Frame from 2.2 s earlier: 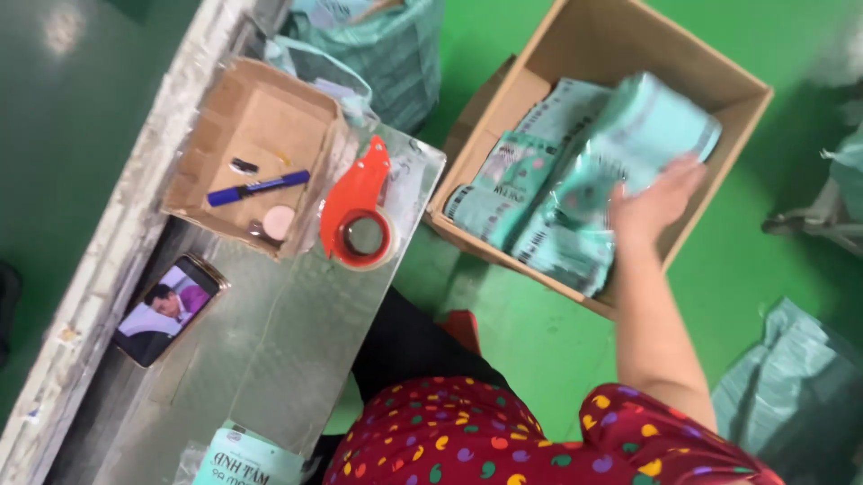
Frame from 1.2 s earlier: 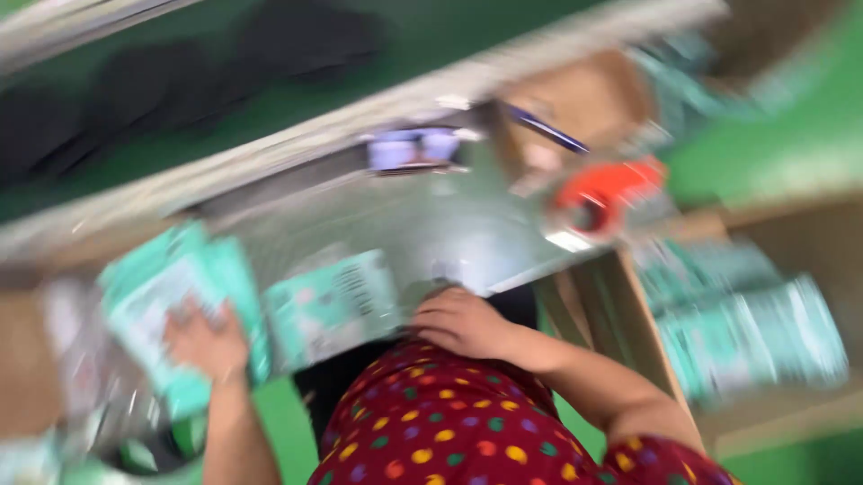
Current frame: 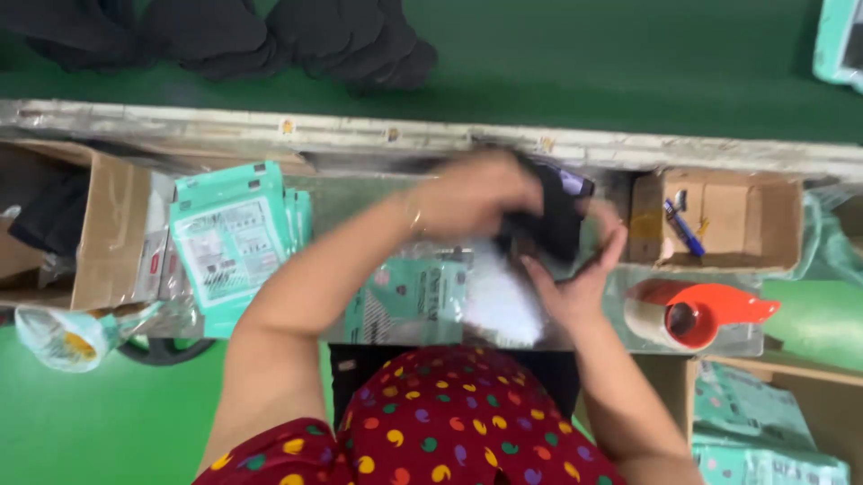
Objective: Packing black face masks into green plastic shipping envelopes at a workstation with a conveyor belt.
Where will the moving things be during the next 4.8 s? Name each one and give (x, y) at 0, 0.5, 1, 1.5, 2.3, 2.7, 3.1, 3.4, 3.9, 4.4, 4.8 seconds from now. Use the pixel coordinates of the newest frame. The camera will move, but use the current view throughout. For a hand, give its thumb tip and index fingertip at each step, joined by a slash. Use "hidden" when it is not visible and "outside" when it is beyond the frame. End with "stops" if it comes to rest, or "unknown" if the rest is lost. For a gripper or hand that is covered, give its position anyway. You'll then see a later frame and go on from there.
stack of black masks: (542, 209) (448, 280) (465, 262) (459, 252) (476, 259) (471, 255) (449, 279) (461, 281) (437, 296) (413, 310) (426, 310)
green plastic envelope: (229, 240) (229, 240) (229, 240) (242, 222) (360, 228) (372, 241) (404, 289) (420, 296) (439, 306) (430, 298) (431, 302)
left hand: (502, 211)/(535, 194) (432, 285)/(430, 216) (286, 210)/(283, 195) (256, 191)/(241, 186) (397, 277)/(412, 257) (418, 284)/(428, 275) (416, 251)/(416, 239) (418, 250)/(414, 241) (468, 267)/(462, 264) (441, 273)/(435, 264) (440, 277)/(435, 268)
right hand: (531, 264)/(573, 227) (466, 283)/(468, 243) (479, 281)/(473, 255) (472, 261)/(468, 241) (464, 277)/(463, 263) (462, 274)/(460, 258) (445, 309)/(444, 279) (444, 302)/(440, 259) (439, 312)/(440, 302) (458, 289)/(464, 255) (463, 281)/(467, 274)

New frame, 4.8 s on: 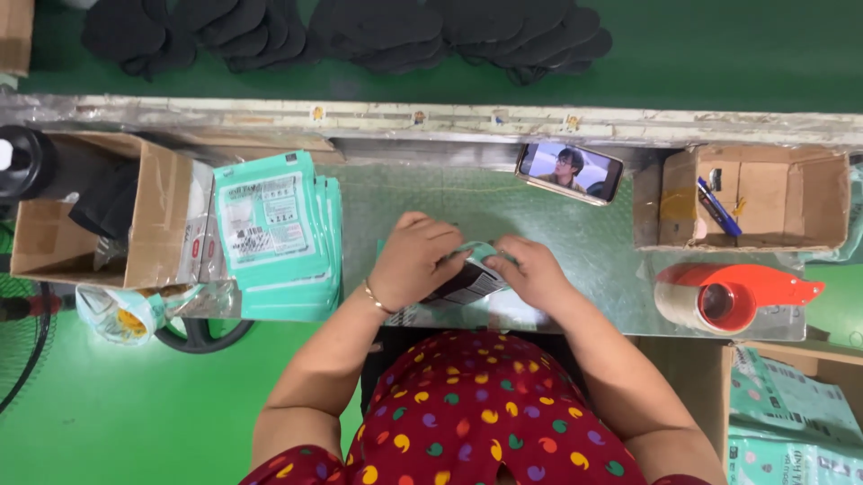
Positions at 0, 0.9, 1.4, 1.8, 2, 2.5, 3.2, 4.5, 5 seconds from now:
stack of black masks: (458, 279) (462, 268) (456, 262) (653, 125) (743, 31) (743, 31) (743, 31) hidden hidden
green plastic envelope: (461, 275) (465, 268) (460, 262) (645, 129) (733, 28) (733, 28) (733, 28) hidden hidden
stack of black masks: (526, 36) (526, 36) (526, 36) (526, 36) (500, 24) (539, 268) (470, 273) (507, 245) (487, 261)
green plastic envelope: (267, 218) (267, 218) (267, 218) (267, 218) (267, 218) (267, 218) (267, 218) (401, 226) (440, 282)
left hand: (464, 257)/(459, 248) (479, 249)/(471, 238) (471, 241)/(467, 230) (478, 103)/(472, 70) (548, 67)/(522, 1) (504, 294)/(521, 264) (438, 266)/(454, 239) (448, 276)/(461, 269) (448, 240)/(445, 235)
right hand: (486, 263)/(490, 256) (496, 263)/(496, 242) (505, 254)/(511, 248) (633, 209)/(619, 211) (577, 234)/(568, 223) (544, 260)/(549, 222) (483, 268)/(485, 233) (483, 259)/(484, 241) (470, 298)/(466, 272)

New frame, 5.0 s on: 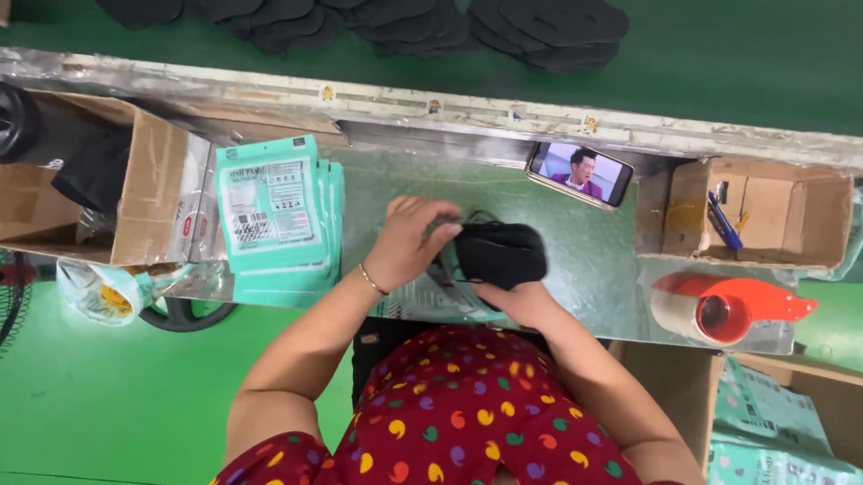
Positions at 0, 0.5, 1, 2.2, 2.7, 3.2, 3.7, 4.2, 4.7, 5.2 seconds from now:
stack of black masks: (499, 253) (485, 274) (475, 268) outside stops
green plastic envelope: (452, 272) (448, 265) (491, 259) (711, 10) stops
stack of black masks: (546, 32) (546, 32) (546, 32) (543, 15) (511, 244) (503, 245) (512, 216) (485, 231) (468, 223) (507, 232)
green plastic envelope: (270, 202) (270, 202) (270, 202) (270, 202) (270, 202) (270, 202) (267, 206) (263, 204) (387, 186) (421, 190)
left hand: (456, 232)/(453, 226) (473, 249)/(477, 246) (490, 246)/(482, 233) (534, 53)/(547, 23) (485, 277)/(481, 199) (308, 172)/(305, 166) (268, 161)/(256, 158) (269, 163)/(256, 163) (418, 234)/(430, 223) (439, 249)/(453, 238)
right hand: (474, 292)/(470, 266) (486, 299)/(479, 287) (503, 269)/(516, 239) (568, 252)/(581, 233) (485, 279)/(521, 213) (499, 253)/(497, 232) (509, 243)/(512, 231) (497, 246)/(512, 220) (478, 248)/(477, 218) (489, 250)/(492, 244)

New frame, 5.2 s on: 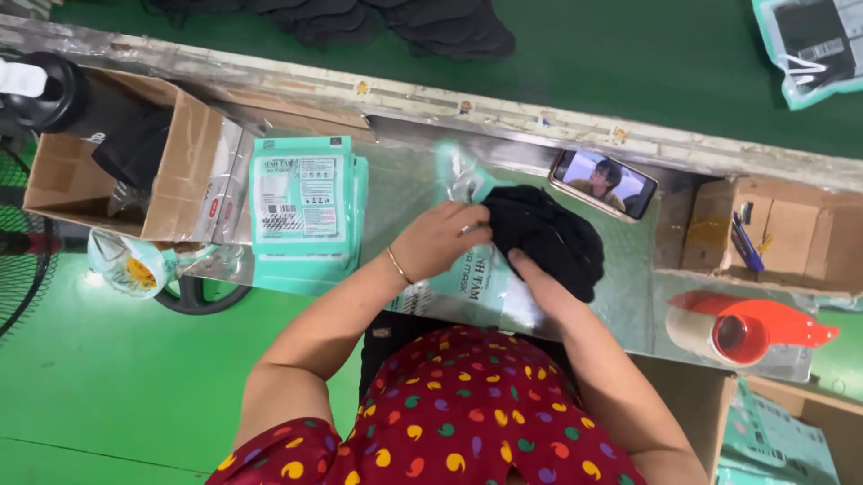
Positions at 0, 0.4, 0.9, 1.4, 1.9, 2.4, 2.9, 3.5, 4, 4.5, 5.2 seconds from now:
stack of black masks: (545, 238) (549, 243) (559, 247) (505, 278) (512, 280) (543, 252) outside outside hidden hidden hidden
green plastic envelope: (465, 189) (450, 222) (475, 249) (476, 273) (506, 284) (534, 261) outside outside hidden hidden hidden
stack of black masks: (445, 27) (445, 27) (445, 27) (445, 27) (445, 27) (445, 27) (576, 37) (523, 249) (522, 272) (504, 248) (528, 211)
green plastic envelope: (301, 199) (301, 199) (301, 199) (301, 199) (301, 199) (301, 199) (301, 199) (301, 199) (301, 199) (294, 205) (418, 209)
left hand: (467, 251)/(482, 241) (488, 262)/(501, 255) (494, 239)/(491, 219) (515, 251)/(509, 250) (515, 263)/(510, 251) (532, 230)/(529, 223) (593, 76)/(597, 29) (502, 292)/(505, 205) (431, 244)/(446, 219) (298, 160)/(285, 157) (437, 251)/(453, 240)
right hand: (512, 257)/(516, 252) (507, 272)/(506, 255) (508, 277)/(510, 253) (494, 298)/(490, 281) (520, 279)/(539, 250) (547, 268)/(552, 264) (637, 256)/(641, 227) (512, 287)/(549, 229) (520, 272)/(522, 249) (507, 260)/(507, 223) (504, 235)/(509, 215)

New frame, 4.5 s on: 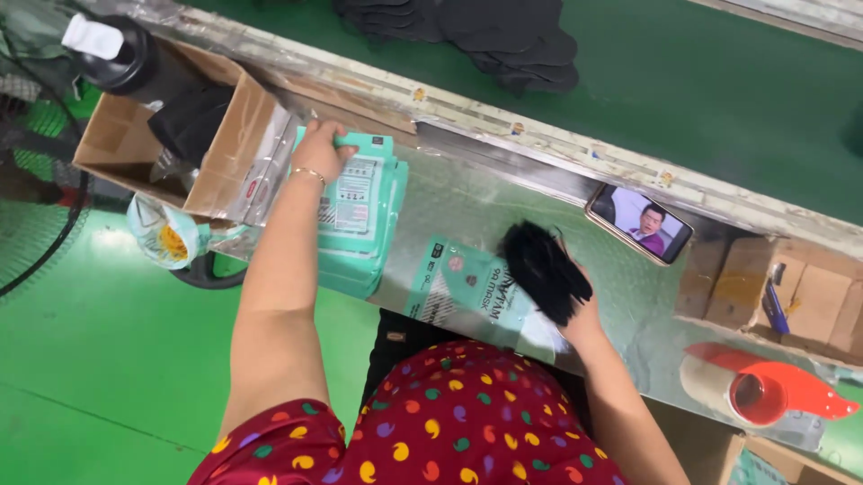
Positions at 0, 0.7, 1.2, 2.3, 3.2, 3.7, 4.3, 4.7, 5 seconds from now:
stack of black masks: (546, 272) (579, 243) (589, 257) (574, 312) outside stops
green plastic envelope: (344, 191) (473, 219) (527, 270) (574, 308) outside stops
stack of black masks: (510, 40) (510, 40) (510, 40) (510, 40) (662, 230) (565, 296) (577, 289) (560, 298) (580, 304)
green plastic envelope: hidden (415, 192) (450, 201) (450, 201) (450, 201) (450, 201) (476, 229) (478, 232) (502, 223)
left hand: (354, 149)/(342, 143) (478, 262)/(496, 255) (523, 228)/(516, 222) (562, 275)/(558, 269) (633, 225)/(673, 222) (521, 260)/(540, 228) (497, 199)/(493, 182) (496, 201)/(490, 193) (519, 247)/(526, 242)
right hand: (545, 284)/(551, 248) (544, 259)/(552, 241) (561, 280)/(559, 262) (560, 280)/(564, 274) (659, 290)/(727, 265) (565, 299)/(582, 266) (568, 306)/(569, 286) (561, 306)/(572, 299) (561, 319)/(570, 297)

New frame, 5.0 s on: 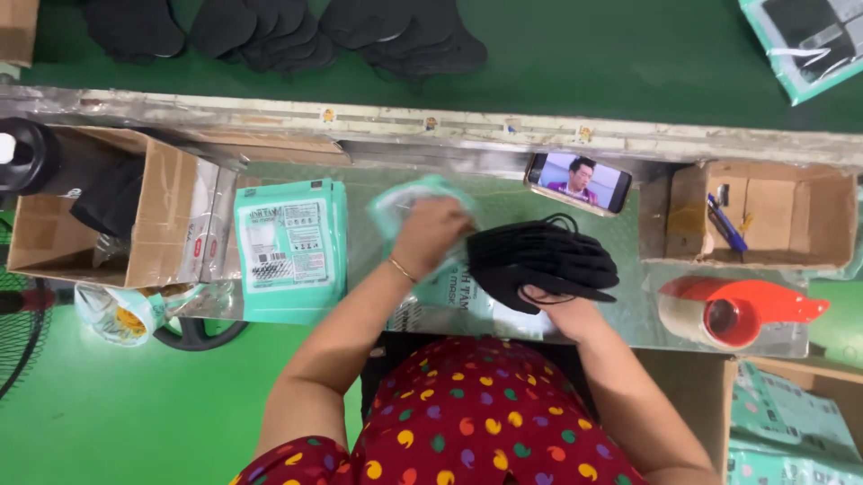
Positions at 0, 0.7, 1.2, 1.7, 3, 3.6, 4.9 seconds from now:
stack of black masks: (539, 264) (523, 258) (515, 244) (476, 274) (492, 267) (746, 91) (746, 91)
green plastic envelope: (421, 216) (467, 264) (471, 268) (477, 266) (495, 261) (745, 86) (745, 86)
stack of black masks: (405, 36) (405, 36) (405, 36) (405, 36) (405, 36) (482, 47) (491, 271)
left hand: (458, 230)/(463, 223) (482, 231)/(479, 228) (479, 218)/(477, 220) (497, 229)/(488, 223) (500, 228)/(494, 210) (476, 89)/(485, 58) (474, 255)/(481, 220)
right hand: (524, 285)/(527, 260) (501, 276)/(504, 249) (515, 283)/(514, 270) (515, 273)/(514, 255) (530, 242)/(534, 232) (550, 252)/(573, 217) (502, 275)/(526, 227)

